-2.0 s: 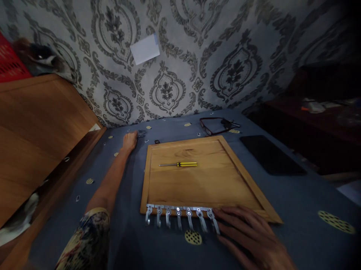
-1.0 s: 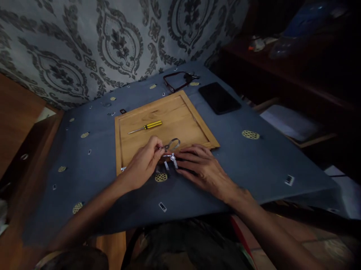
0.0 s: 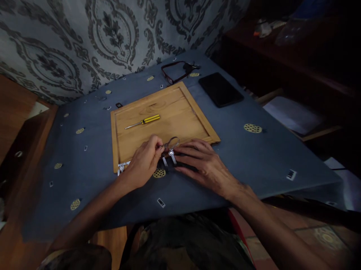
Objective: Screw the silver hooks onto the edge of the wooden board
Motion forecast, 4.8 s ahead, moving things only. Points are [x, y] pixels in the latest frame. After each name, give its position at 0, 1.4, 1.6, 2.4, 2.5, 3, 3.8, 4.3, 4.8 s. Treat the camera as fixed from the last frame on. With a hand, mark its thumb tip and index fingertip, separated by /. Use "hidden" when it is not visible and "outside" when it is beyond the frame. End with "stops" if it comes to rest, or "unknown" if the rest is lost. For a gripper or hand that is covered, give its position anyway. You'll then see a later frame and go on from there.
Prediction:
yellow-handled screwdriver: [146, 121] [146, 121] [146, 121] [147, 120] [145, 114] [153, 137] [157, 140] [161, 137] [166, 134]
silver metal hook: [172, 142] [187, 136] [189, 134] stops
left hand: [161, 148]/[160, 149] [179, 132]/[179, 136] [177, 131]/[178, 131] [140, 124]/[145, 122] [140, 122]/[144, 118] [165, 141]/[162, 137] [166, 144]/[162, 142] [167, 143]/[166, 135] [174, 138]/[170, 130]

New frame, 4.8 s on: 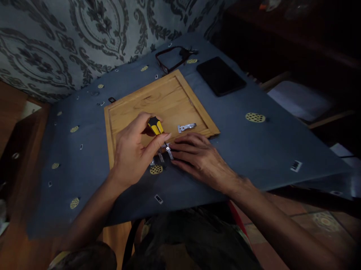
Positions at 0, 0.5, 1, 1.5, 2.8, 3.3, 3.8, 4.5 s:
yellow-handled screwdriver: [158, 129] [159, 129] [158, 136] [165, 140] [163, 141] [160, 138] [163, 142] [142, 145]
left hand: [168, 132]/[163, 124] [164, 135]/[165, 118] [161, 112]/[165, 129] [166, 91]/[159, 137] [176, 90]/[176, 102] [172, 87]/[172, 103] [178, 78]/[172, 104] [133, 89]/[133, 99]

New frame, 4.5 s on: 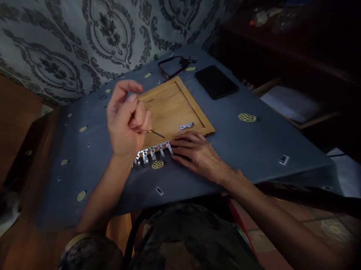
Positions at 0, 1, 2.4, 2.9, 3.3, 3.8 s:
yellow-handled screwdriver: [149, 130] [149, 135] [152, 128] [138, 126] stops
silver metal hook: [186, 126] [186, 126] [187, 138] [191, 138] [192, 149] [180, 143]
left hand: [143, 90]/[143, 97] [139, 101]/[142, 104] [149, 126]/[152, 124] [180, 149]/[179, 135] [184, 151]/[183, 137] [178, 155]/[174, 136]
right hand: [173, 156]/[168, 153] [175, 153]/[170, 149] [193, 145]/[186, 137] [195, 141]/[195, 135] [195, 154]/[193, 147] [189, 155]/[177, 151]

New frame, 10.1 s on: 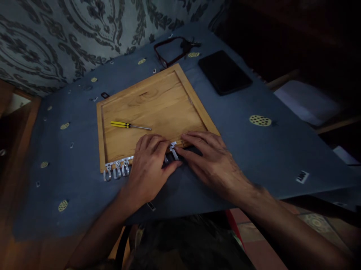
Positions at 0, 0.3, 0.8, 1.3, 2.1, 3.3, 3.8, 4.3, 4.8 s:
right hand: [187, 155]/[175, 150] [188, 155]/[175, 152] [188, 155]/[176, 153] [186, 156]/[175, 152] [188, 154]/[175, 151] [185, 158]/[177, 159] [190, 156]/[183, 164] stops

